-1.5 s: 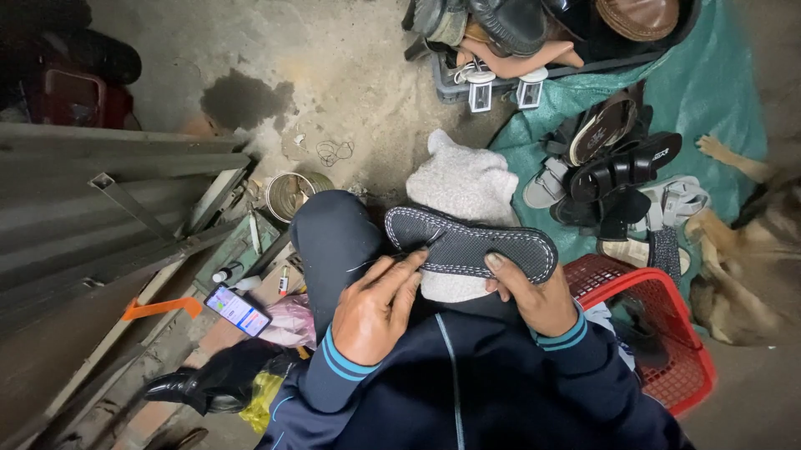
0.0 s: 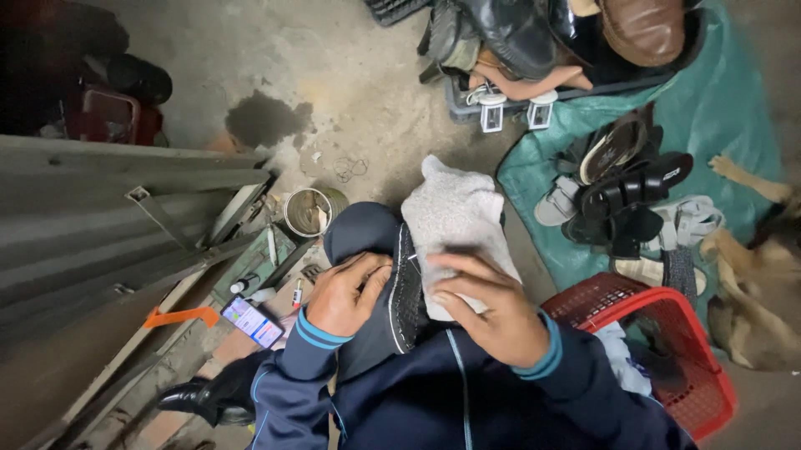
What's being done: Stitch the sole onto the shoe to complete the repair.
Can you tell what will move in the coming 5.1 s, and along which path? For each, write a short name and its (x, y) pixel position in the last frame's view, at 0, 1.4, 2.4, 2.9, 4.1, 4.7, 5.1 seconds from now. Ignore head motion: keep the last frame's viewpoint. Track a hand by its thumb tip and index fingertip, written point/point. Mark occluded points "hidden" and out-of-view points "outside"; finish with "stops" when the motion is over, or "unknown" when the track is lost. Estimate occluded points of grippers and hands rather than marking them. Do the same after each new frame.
black sole with white stitching: (404, 288) (412, 292) (441, 282) (455, 274) (425, 297) (438, 292) (449, 283)
stitching awl: (387, 264) (369, 293) (390, 290) (400, 274) (373, 303) (396, 307) (411, 296)
white thread: (418, 255) (397, 273) (408, 275) (424, 262) (435, 264) (412, 284) (418, 273)
left hand: (389, 266)/(397, 263) (393, 301)/(353, 305) (396, 283)/(382, 309) (413, 271)/(412, 266) (398, 291)/(404, 283) (410, 288)/(418, 283) (422, 282)/(422, 293)
right hand: (434, 296)/(428, 291) (445, 324)/(452, 330) (448, 317)/(463, 299) (471, 297)/(479, 290) (457, 257)/(454, 258) (465, 369)/(454, 268) (492, 319)/(464, 301)

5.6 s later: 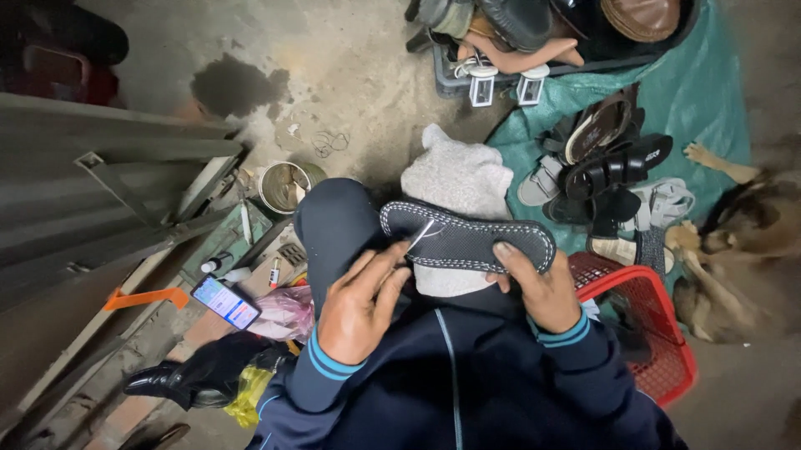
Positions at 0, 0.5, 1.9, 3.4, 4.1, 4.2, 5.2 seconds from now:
black sole with white stitching: (468, 241) (469, 238) (399, 258) (402, 257) (400, 259) (401, 260) (411, 250)
stitching awl: (411, 245) (433, 241) (377, 245) (384, 243) (348, 265) (346, 267) (366, 288)
white thread: (422, 233) (421, 233) (412, 227) (413, 235) (374, 251) (366, 248) (390, 246)
left hand: (403, 267)/(411, 242) (425, 267)/(433, 247) (364, 252)/(384, 241) (393, 249)/(387, 244) (367, 267)/(347, 281) (360, 264)/(348, 283) (384, 271)/(373, 301)
right hand: (495, 245)/(488, 269) (502, 241)/(490, 255) (453, 235)/(462, 219) (433, 253)/(417, 220) (436, 283)/(432, 289) (441, 294)/(441, 301) (413, 309)/(420, 244)

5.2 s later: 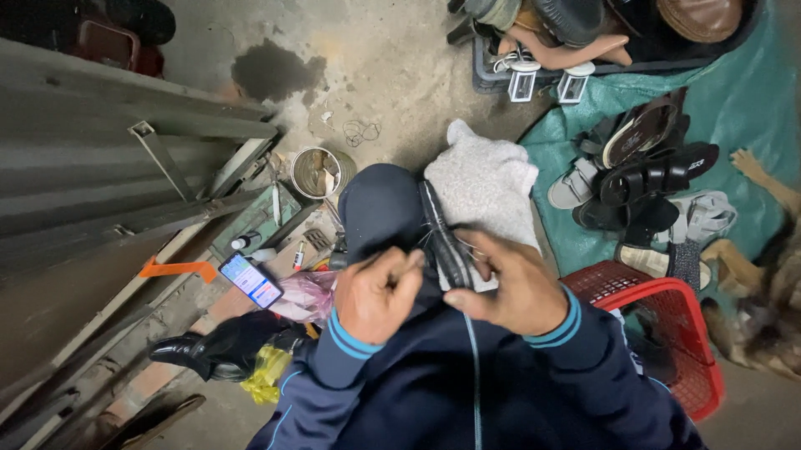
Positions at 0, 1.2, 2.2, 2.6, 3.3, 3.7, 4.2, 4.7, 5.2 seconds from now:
black sole with white stitching: (444, 240) (438, 250) (459, 247) (473, 249) (497, 239) (498, 238) (499, 238) (478, 245) (435, 248)
stitching awl: (398, 273) (365, 261) (418, 269) (432, 266) (483, 238) (482, 236) (476, 236) (469, 234) (419, 236)
white thread: (425, 234) (417, 233) (440, 243) (450, 237) (470, 226) (470, 226) (470, 226) (470, 226) (461, 223)
left hand: (417, 258)/(404, 287) (390, 252)/(389, 234) (432, 253)/(443, 244) (444, 253)/(452, 248) (478, 265)/(491, 239) (474, 261)/(489, 238) (461, 259)/(479, 244) (445, 249)/(468, 234) (412, 240)/(428, 231)
right hand: (443, 297)/(454, 235) (541, 228)/(562, 203) (470, 321)/(473, 277) (463, 309)/(486, 241) (534, 252)/(530, 277) (534, 253)/(532, 276) (522, 268)/(527, 272) (479, 285)/(501, 249) (507, 223)/(515, 208)

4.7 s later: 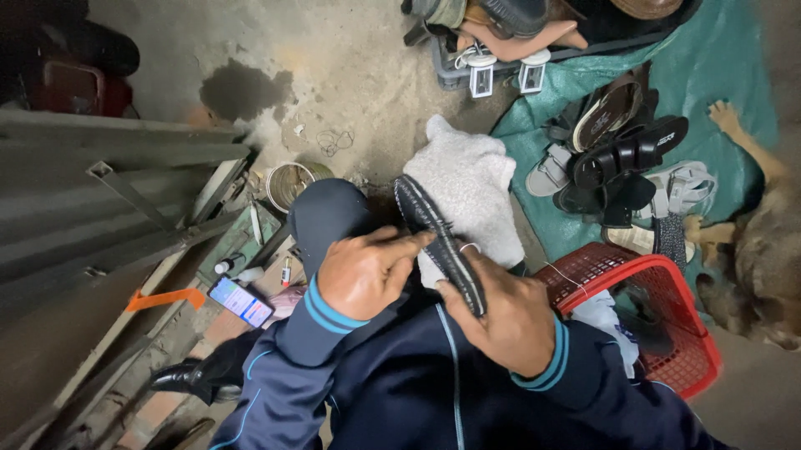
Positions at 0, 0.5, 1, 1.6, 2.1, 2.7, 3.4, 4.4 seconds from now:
black sole with white stitching: (441, 245) (401, 252) (401, 252) (402, 254) (399, 252) (405, 255) (409, 245) (432, 236)
stitching awl: (431, 235) (381, 243) (380, 244) (382, 246) (379, 247) (349, 266) (384, 252) (401, 240)
white thread: (469, 246) (419, 225) (406, 232) (411, 232) (401, 241) (369, 252) (394, 240) (415, 234)
left hand: (408, 253)/(431, 235) (373, 248)/(390, 237) (379, 244)/(384, 244) (389, 250)/(386, 245) (380, 256)/(365, 258) (364, 269)/(347, 285) (393, 251)/(392, 237) (397, 230)/(403, 229)
right hand: (442, 287)/(460, 248) (463, 221)/(468, 205) (423, 262)/(417, 235) (425, 240)/(412, 229) (418, 257)/(400, 225) (440, 275)/(447, 284) (409, 314)/(413, 229) (454, 261)/(450, 245)

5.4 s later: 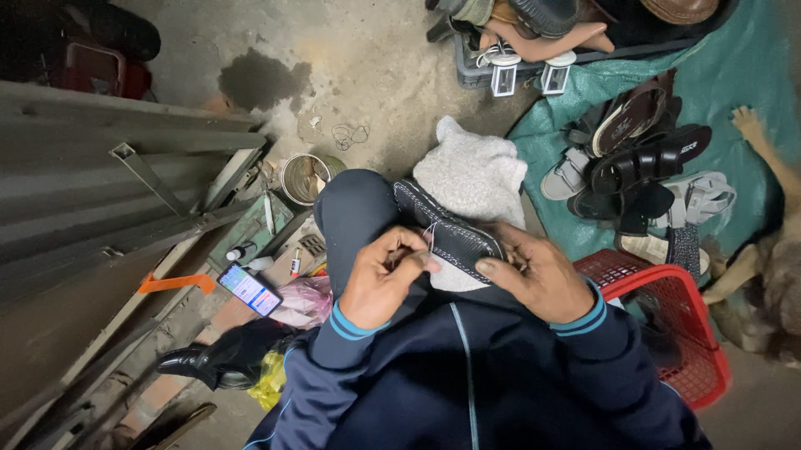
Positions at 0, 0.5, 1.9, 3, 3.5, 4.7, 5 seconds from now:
black sole with white stitching: (451, 233) (451, 233) (474, 225) (481, 224) (442, 242) (420, 248) (420, 249)
stitching awl: (400, 255) (401, 259) (406, 243) (462, 236) (425, 240) (403, 243) (403, 245)
white thread: (431, 235) (431, 235) (425, 220) (446, 213) hidden (429, 234) (437, 242)
left hand: (425, 255)/(431, 252) (421, 260)/(421, 267) (418, 266)/(414, 228) (456, 260)/(471, 235) (407, 260)/(425, 242) (402, 243)/(403, 250) (401, 243)/(403, 252)
right hand: (483, 256)/(483, 256) (615, 207)/(570, 222) (508, 237)/(517, 271) (516, 241)/(519, 262) (447, 279)/(464, 245) (440, 240)/(424, 226) (458, 256)/(441, 217)

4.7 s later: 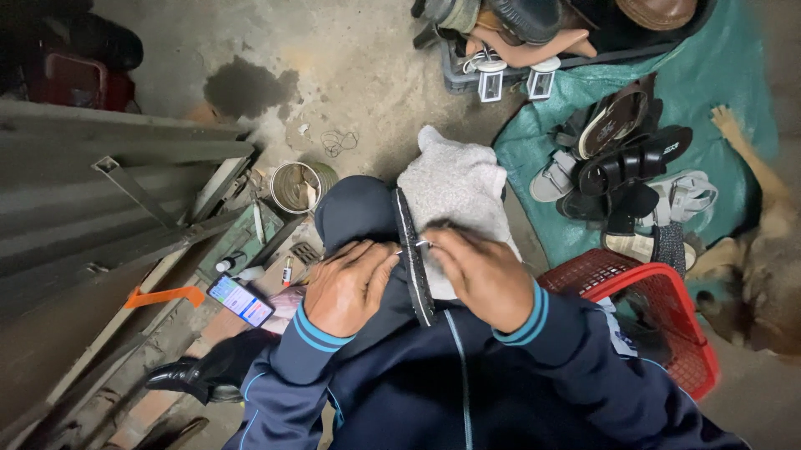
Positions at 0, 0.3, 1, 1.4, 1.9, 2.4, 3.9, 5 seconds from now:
black sole with white stitching: (413, 256) (413, 258) (411, 259) (407, 259) (410, 258) (412, 257) (421, 252) (429, 247)
stitching awl: (397, 252) (397, 254) (395, 253) (392, 254) (393, 254) (395, 253) (389, 270) (394, 265)
white thread: (422, 243) (430, 251) (417, 233) (422, 239) (419, 252) (423, 248) (406, 254) (406, 238)
left hand: (395, 252)/(397, 259) (395, 252)/(396, 261) (393, 254)/(399, 256) (388, 253)/(397, 257) (390, 251)/(397, 255) (394, 251)/(396, 255) (403, 264)/(405, 262) (410, 258)/(408, 254)
right hand: (433, 248)/(416, 235) (452, 263)/(433, 225) (432, 219)/(414, 208) (457, 212)/(446, 192) (451, 286)/(439, 293) (440, 257)/(423, 225) (423, 309)/(427, 241) (437, 290)/(434, 242)

